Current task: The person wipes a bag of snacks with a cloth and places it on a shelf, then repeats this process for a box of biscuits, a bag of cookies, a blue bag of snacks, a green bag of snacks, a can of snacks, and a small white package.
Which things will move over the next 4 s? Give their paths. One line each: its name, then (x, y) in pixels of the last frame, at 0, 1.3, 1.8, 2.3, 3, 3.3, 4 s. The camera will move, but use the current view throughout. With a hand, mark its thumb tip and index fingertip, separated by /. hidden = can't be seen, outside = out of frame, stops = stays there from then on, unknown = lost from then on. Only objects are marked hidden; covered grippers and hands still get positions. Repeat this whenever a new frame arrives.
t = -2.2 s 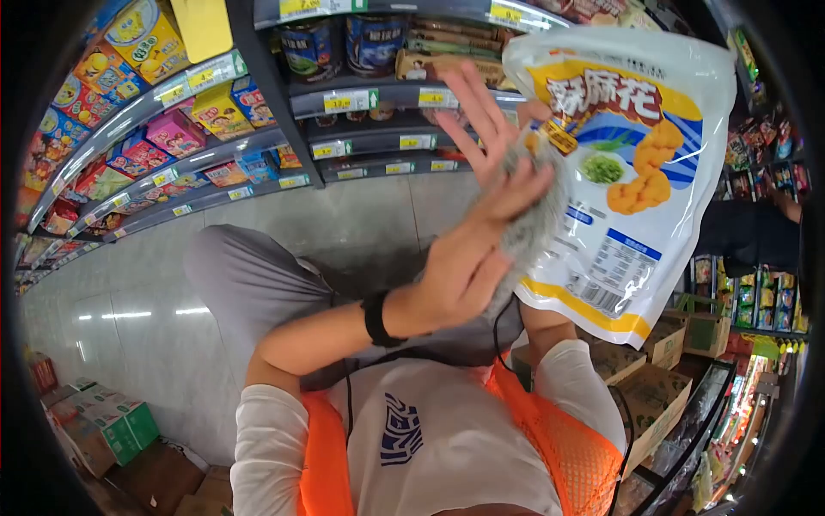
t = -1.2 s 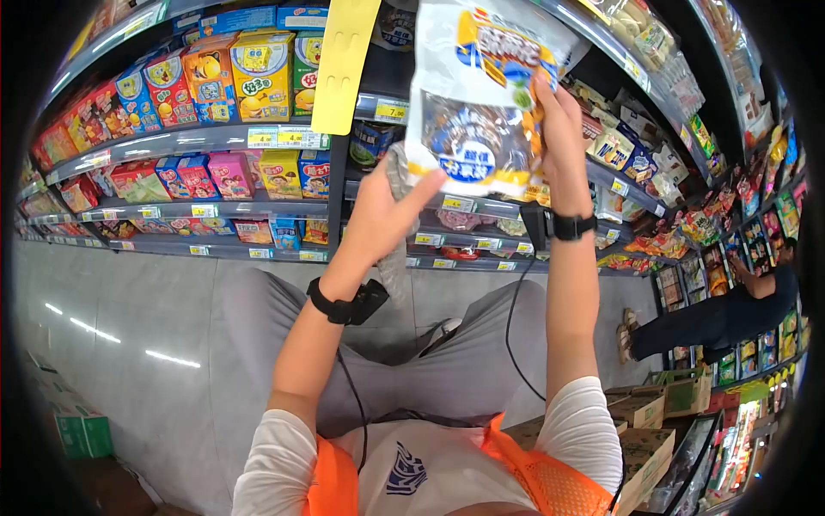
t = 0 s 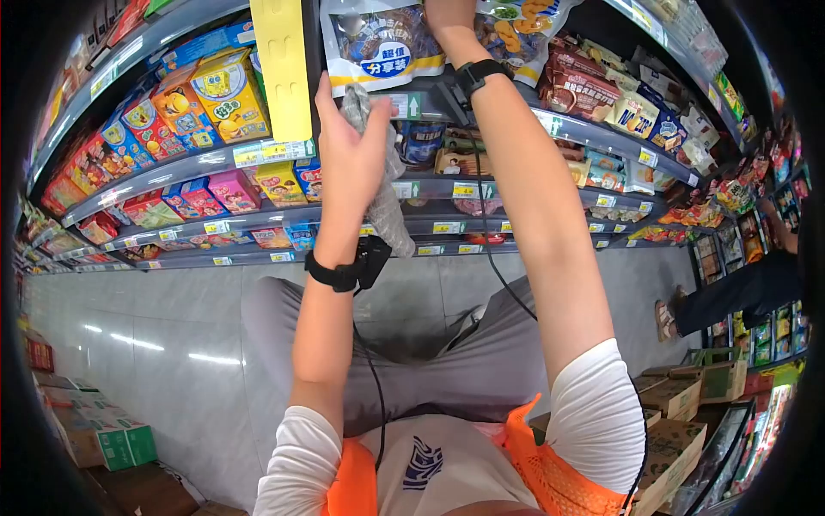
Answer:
white and yellow snack bag: (380, 36) (410, 16) outside (373, 4) stops
gray striped cloth: (384, 187) (390, 76) (331, 62) (343, 61) (346, 45) (335, 35) (392, 140)
white and yellow snack bag: (518, 32) (510, 33) (506, 26) (503, 27) (507, 25) (504, 24) (486, 31)
left hand: (388, 102)/(338, 74) (412, 68)/(393, 28) (436, 14)/outside (438, 16)/outside outside (438, 1)/outside (423, 38)/(468, 7)
right hand: outside (472, 26)/outside (573, 16)/(602, 13) outside (573, 12)/(571, 14) (565, 7)/(561, 7) outside

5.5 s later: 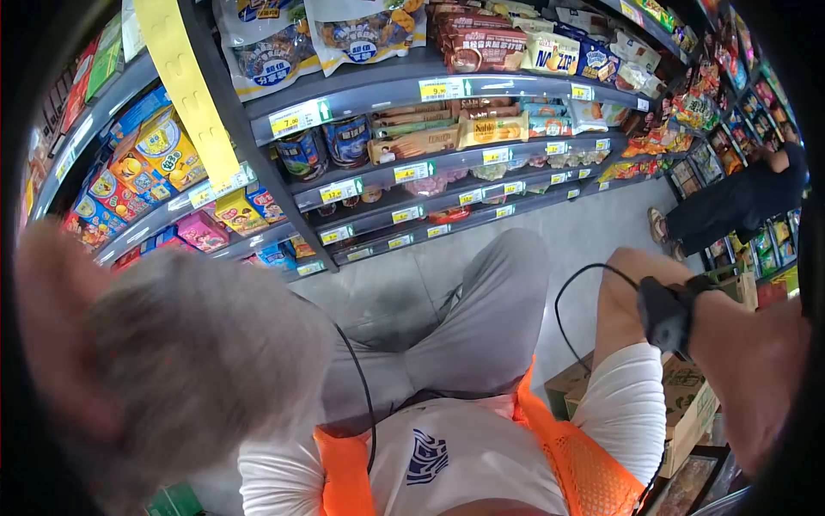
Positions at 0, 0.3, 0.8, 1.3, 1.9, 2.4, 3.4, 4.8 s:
gray striped cloth: (206, 361) (181, 440) (121, 336) (126, 355) (166, 326) (351, 167) (398, 199) (344, 205)
red-brown biscuit pack: (486, 50) (486, 50) (486, 50) (486, 50) (486, 50) (486, 50) (486, 50) (462, 25)

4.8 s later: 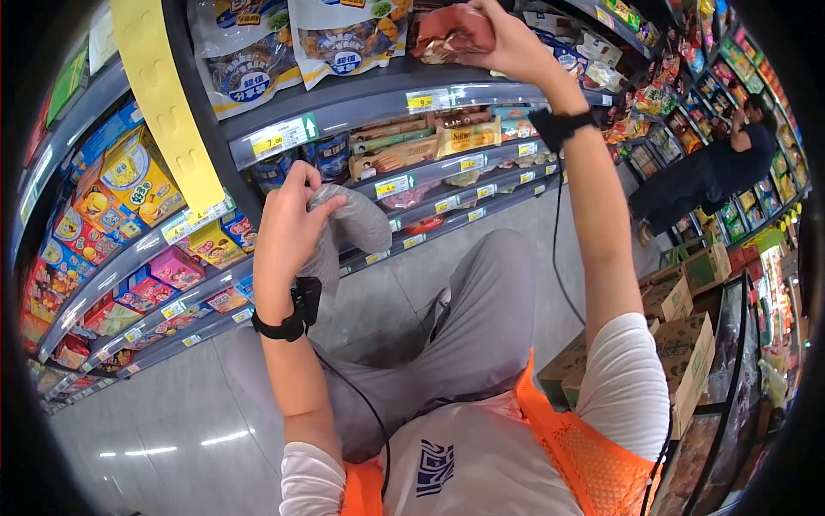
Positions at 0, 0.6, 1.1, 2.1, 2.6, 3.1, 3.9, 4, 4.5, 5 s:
gray striped cloth: (346, 230) (385, 151) (433, 165) (407, 183) (379, 153) (418, 189) (430, 205) (400, 172) (385, 228) (374, 219)
red-brown biscuit pack: (454, 35) (404, 204) (419, 190) (445, 167) (404, 195) (454, 167) (476, 158) (465, 166) (411, 222) (431, 199)
left hand: (337, 198)/(311, 192) (411, 189)/(385, 193) (465, 230)/(446, 222) (370, 158)/(386, 161) (368, 163)/(378, 171) (428, 189)/(423, 197) (385, 168)/(407, 162) (373, 161)/(390, 149) (388, 179)/(382, 174) (351, 156)/(366, 157)
right hand: (463, 48)/(458, 8) (394, 183)/(380, 165) (463, 161)/(430, 156) (475, 149)/(448, 139) (406, 201)/(409, 163) (461, 154)/(447, 144) (506, 143)/(471, 128) (493, 146)/(462, 136) (402, 219)/(402, 180) (458, 167)/(426, 159)

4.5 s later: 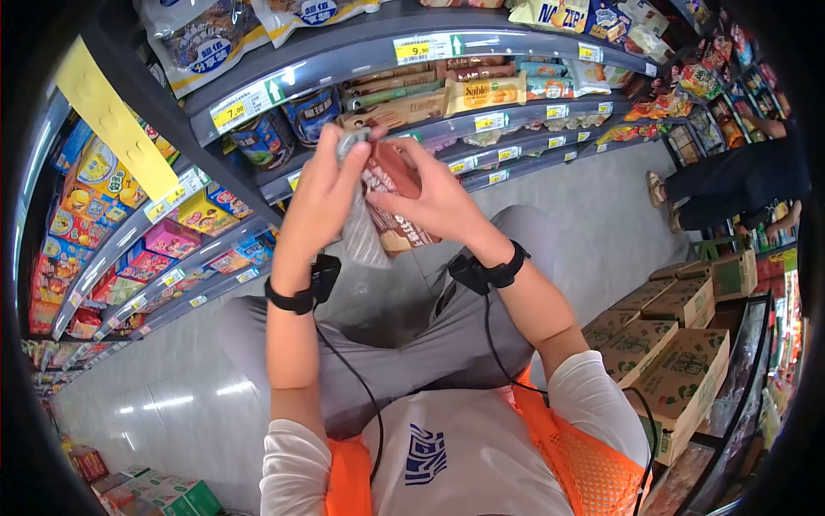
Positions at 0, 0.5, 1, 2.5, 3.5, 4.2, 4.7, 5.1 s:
gray striped cloth: (358, 206) (336, 200) (370, 120) (425, 224) (410, 201) (379, 167) (304, 134) (289, 127)
red-brown biscuit pack: (397, 196) (420, 169) (421, 170) (386, 3) stops
cream cookie pack with blue lettering: (550, 13) (550, 13) (550, 13) (547, 4) outside outside (389, 122) (351, 146)
left hand: (360, 147)/(358, 140) (305, 124)/(328, 123) (332, 131)/(376, 118) (394, 170)/(414, 168) (372, 149)/(390, 143) (327, 128)/(348, 132) (285, 164)/(286, 171) (316, 154)/(297, 158)
right hand: (379, 196)/(385, 146) (447, 134)/(409, 122) (450, 132)/(427, 115) (567, 12)/outside (560, 8)/outside (509, 13)/outside (372, 149)/(382, 101) (356, 157)/(357, 111)

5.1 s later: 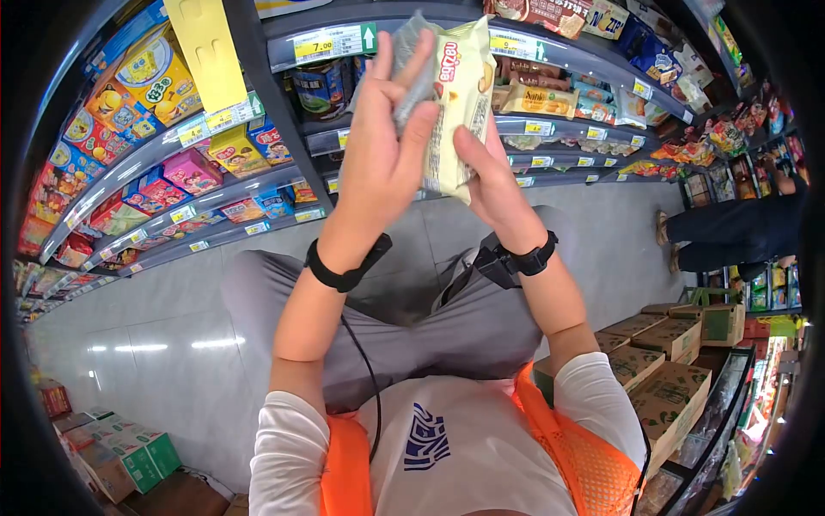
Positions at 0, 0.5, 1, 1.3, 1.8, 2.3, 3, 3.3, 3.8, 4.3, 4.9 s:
gray striped cloth: (410, 71) (438, 95) (413, 112) (413, 138) (454, 107) (492, 117) (442, 128) (460, 130) (442, 131) (487, 202) (393, 162)
cream cookie pack with blue lettering: (458, 110) (457, 147) (456, 144) (463, 133) (532, 128) (543, 130) (486, 149) (494, 143) (523, 144) (550, 146) (537, 153)
left hand: (432, 105)/(407, 104) (450, 105)/(432, 100) (389, 89)/(406, 88) (397, 94)/(412, 98) (521, 164)/(493, 155) (502, 147)/(484, 150) (453, 116)/(444, 121) (476, 131)/(464, 128) (529, 180)/(500, 161) (481, 130)/(476, 140) (383, 113)/(359, 118)
right hand: (463, 122)/(457, 81) (460, 137)/(446, 110) (433, 182)/(447, 121) (476, 151)/(467, 112) (514, 120)/(473, 106) (530, 134)/(506, 101) (492, 136)/(455, 129) (516, 121)/(476, 108) (509, 133)/(474, 118) (564, 123)/(516, 97) (554, 125)/(492, 109)

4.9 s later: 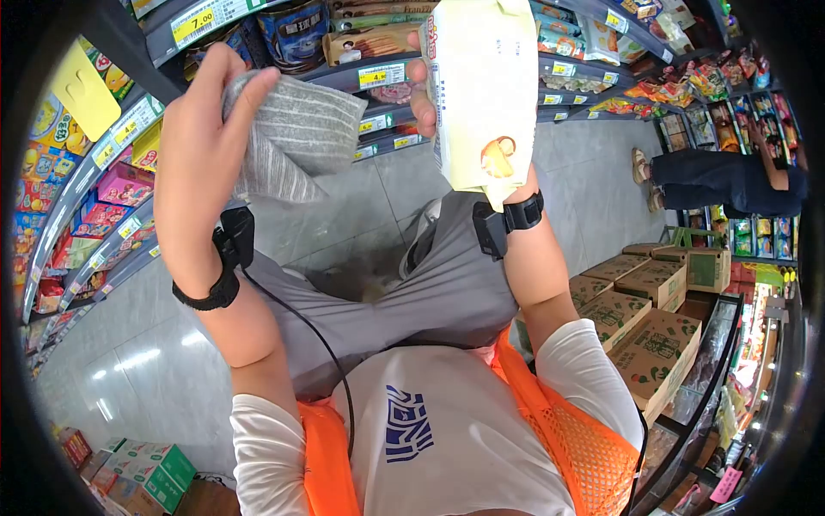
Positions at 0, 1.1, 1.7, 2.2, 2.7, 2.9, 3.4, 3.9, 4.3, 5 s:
gray striped cloth: (290, 135) (366, 52) (347, 56) (332, 59) (303, 34) (400, 5) (423, 60) (291, 10) (318, 15) (339, 15)
cream cookie pack with blue lettering: (483, 93) (439, 92) (412, 93) (347, 159) (355, 136) (401, 108) (526, 42) (480, 47) outside hidden
left hand: (266, 79)/(239, 93) (358, 66)/(373, 63) (384, 97)/(400, 83) (311, 88)/(359, 62) (285, 70)/(307, 51) (321, 45)/(359, 38) (415, 77)/(411, 44) (265, 56)/(270, 14) (276, 47)/(294, 3) (300, 50)/(315, 5)
right hand: (502, 54)/(418, 44) (446, 78)/(405, 68) (461, 72)/(408, 56) (358, 224)/(349, 113) (368, 112)/(343, 105) (433, 72)/(375, 81) (546, 32)/(541, 19) (465, 75)/(497, 23) outside outside

